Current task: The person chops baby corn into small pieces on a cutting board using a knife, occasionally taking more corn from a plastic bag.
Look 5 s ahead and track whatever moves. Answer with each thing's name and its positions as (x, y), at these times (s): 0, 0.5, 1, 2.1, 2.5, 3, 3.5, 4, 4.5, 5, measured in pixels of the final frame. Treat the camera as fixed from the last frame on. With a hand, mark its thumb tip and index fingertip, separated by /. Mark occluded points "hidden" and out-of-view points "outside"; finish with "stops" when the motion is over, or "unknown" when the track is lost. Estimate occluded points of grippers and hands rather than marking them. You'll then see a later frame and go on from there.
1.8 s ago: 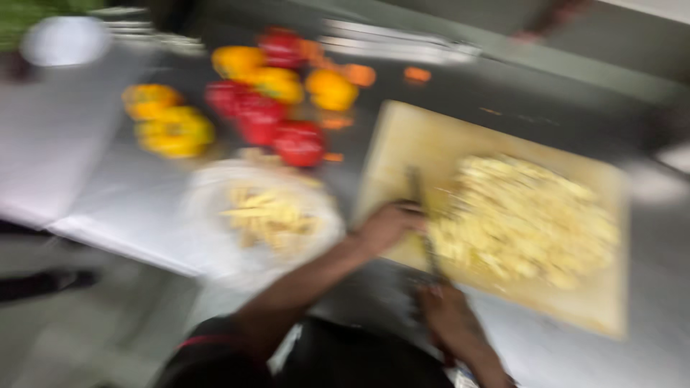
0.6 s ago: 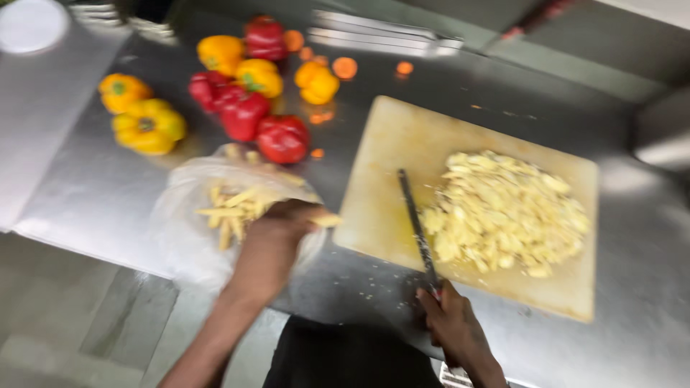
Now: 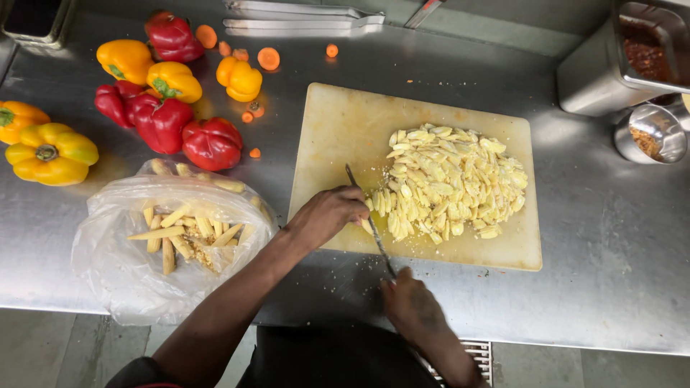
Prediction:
long dark-bladed knife: (373, 228) (371, 227) (444, 214) (385, 225) (378, 225) (376, 222) (372, 228) (443, 218) (459, 209) (452, 215)
baby corn cob: hidden hidden hidden (231, 210) (367, 224) (372, 229) (377, 227) (388, 222) hidden hidden
left hand: (357, 219)/(358, 217) (355, 219)/(353, 219) (412, 237)/(403, 174) (222, 225)/(222, 207) (353, 222)/(369, 213) (358, 220)/(365, 224) (361, 224)/(364, 225) (379, 230)/(384, 215) (380, 236)/(381, 213) (262, 259)/(244, 226)
right hand: (388, 285)/(403, 287) (381, 284)/(394, 290) (422, 258)/(423, 269) (389, 283)/(399, 286) (392, 287)/(400, 280) (394, 286)/(405, 275) (383, 284)/(396, 294) (428, 263)/(434, 278) (429, 260)/(430, 279) (425, 264)/(424, 264)

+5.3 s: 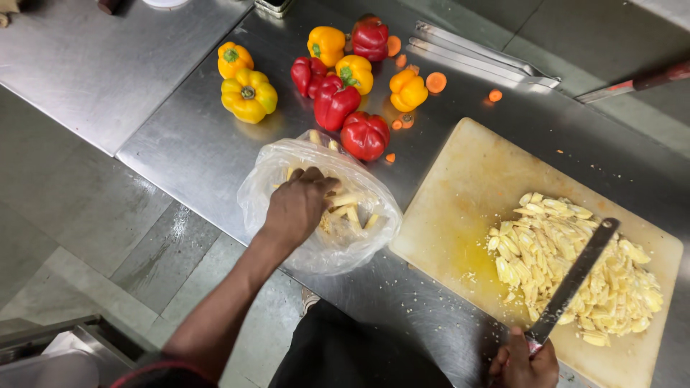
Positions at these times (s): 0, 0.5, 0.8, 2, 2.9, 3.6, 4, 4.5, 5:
long dark-bladed knife: (567, 291) (494, 268) (498, 264) (490, 265) (487, 274) (488, 257) (586, 298) (596, 295) (591, 301)
clear plastic bag of baby corn: (319, 205) (319, 205) (319, 205) (319, 205) (319, 205) (319, 205) (319, 205) (319, 205) (318, 185)
baby corn cob: hidden (405, 205) (489, 259) (491, 268) (494, 264) (495, 260) hidden hidden hidden
left hand: (331, 205)/(334, 189) (373, 204)/(387, 191) (472, 239)/(491, 240) (479, 253)/(481, 257) (479, 253)/(482, 253) (481, 255)/(487, 253) (547, 291)/(566, 230) (375, 236)/(365, 210) (325, 135)/(326, 120)
right hand: (514, 330)/(513, 332) (479, 324)/(486, 337) (490, 328)/(501, 328) (485, 338)/(503, 331) (480, 345)/(502, 347) (483, 308)/(492, 320) (545, 327)/(540, 344) (539, 333)/(534, 336) (533, 335)/(531, 332)

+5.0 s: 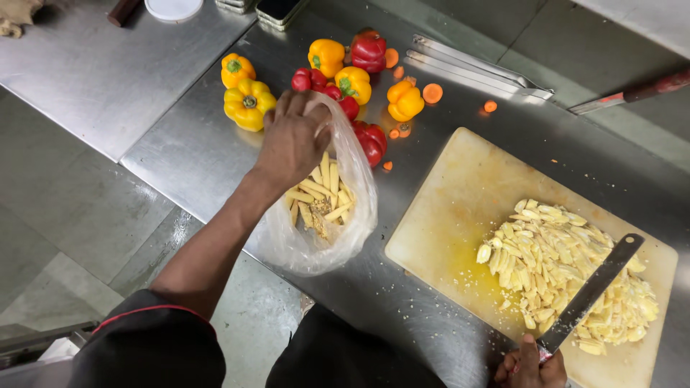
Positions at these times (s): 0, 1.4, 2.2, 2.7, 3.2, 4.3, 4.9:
long dark-bladed knife: (582, 302) (473, 278) (485, 278) (497, 309) (498, 276) (493, 271) (484, 271)
baby corn cob: hidden (326, 179) (482, 279) (486, 282) (488, 288) (486, 280) (494, 277)
left hand: (325, 140)/(326, 126) (314, 181)/(318, 169) (473, 272)/(487, 270) (477, 272)/(482, 269) (478, 276)/(472, 275) (477, 266)/(475, 266) (481, 269)/(485, 265)
right hand: (528, 336)/(526, 334) (473, 340)/(482, 348) (476, 348)/(487, 350) (492, 378)/(516, 380) (491, 338)/(519, 338) (478, 330)/(515, 331) (467, 346)/(474, 325)

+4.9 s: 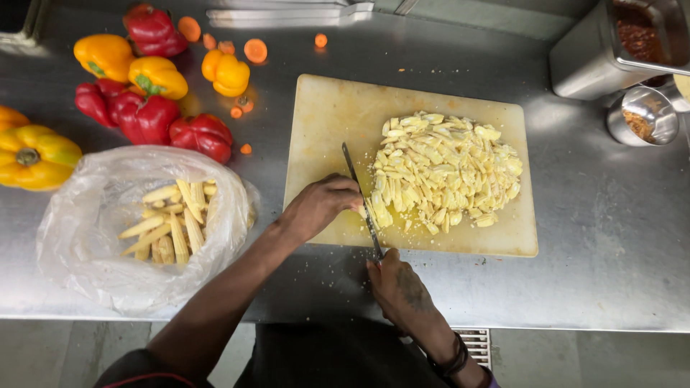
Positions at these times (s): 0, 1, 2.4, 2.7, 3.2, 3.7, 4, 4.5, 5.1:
long dark-bladed knife: (364, 207) (369, 223) (385, 187) (365, 212) (354, 213) (351, 216) (354, 218) (346, 213) (392, 205)
left hand: (355, 210)/(357, 204) (345, 208)/(350, 208) (169, 184)/(145, 187) (178, 222)/(160, 210) (333, 212)/(343, 207) (329, 211)/(334, 210) (332, 216)/(333, 214) (327, 213)/(342, 210) (377, 234)/(362, 179)
right hand: (378, 280)/(376, 260) (382, 273)/(395, 286) (378, 239)/(386, 237) (370, 256)/(379, 246) (369, 263)/(383, 270) (373, 281)/(381, 266) (369, 274)/(386, 278) (357, 273)/(375, 260) (383, 249)/(393, 264)

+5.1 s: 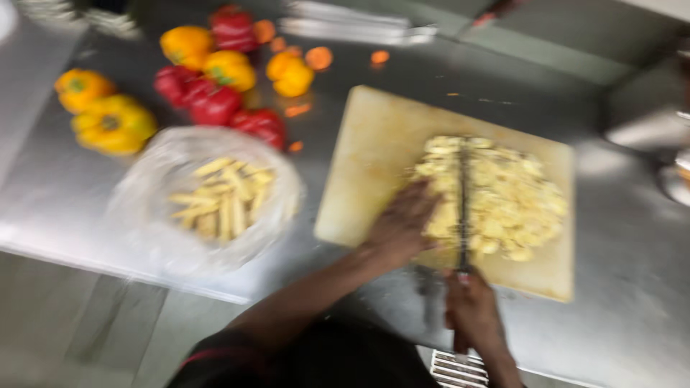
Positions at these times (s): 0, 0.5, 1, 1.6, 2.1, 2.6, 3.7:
long dark-bladed knife: (464, 224) (405, 236) (430, 230) (439, 239) (430, 218) (427, 222) (404, 231)
baby corn cob: hidden hidden (292, 173) (427, 226) (427, 232) (431, 229) hidden
left hand: (441, 249)/(438, 192) (265, 178)/(276, 158) (277, 188)/(283, 171) (419, 218)/(419, 217) (420, 221)/(419, 220) (418, 225)/(418, 222) (272, 186)/(261, 180)
right hand: (445, 265)/(451, 284) (411, 295)/(427, 298) (431, 285)/(444, 300) (451, 303)/(464, 314) (435, 287)/(444, 275) (416, 273)/(435, 264) (415, 285)/(429, 294)

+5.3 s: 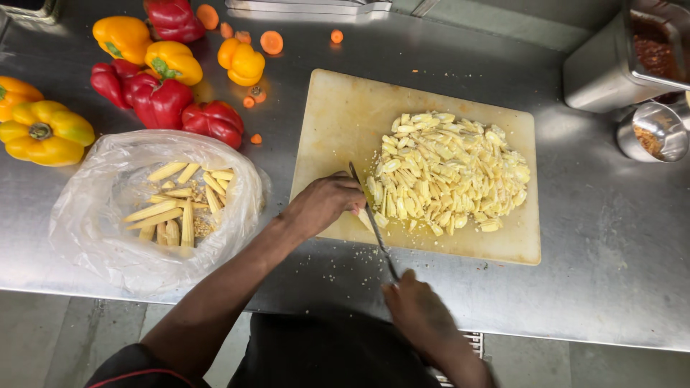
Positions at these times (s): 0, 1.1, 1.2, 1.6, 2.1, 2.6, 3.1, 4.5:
long dark-bladed knife: (375, 226) (365, 219) (357, 206) (371, 199) (398, 211) (359, 214) (367, 210) (412, 204)
baby corn cob: (188, 226) (188, 226) (188, 226) (188, 226) (188, 226) (228, 202) (359, 215) (375, 219)
left hand: (356, 210)/(352, 209) (350, 208)/(351, 207) (347, 208)/(350, 206) (359, 230)/(351, 191) (267, 238)/(257, 201) (242, 212)/(230, 198) (350, 209)/(349, 206) (370, 226)/(378, 207)
right hand: (393, 277)/(408, 280) (379, 280)/(395, 291) (379, 279)/(394, 293) (379, 255)/(389, 264) (392, 266)/(400, 276) (369, 270)/(382, 277) (384, 270)/(386, 261) (407, 256)/(416, 272)

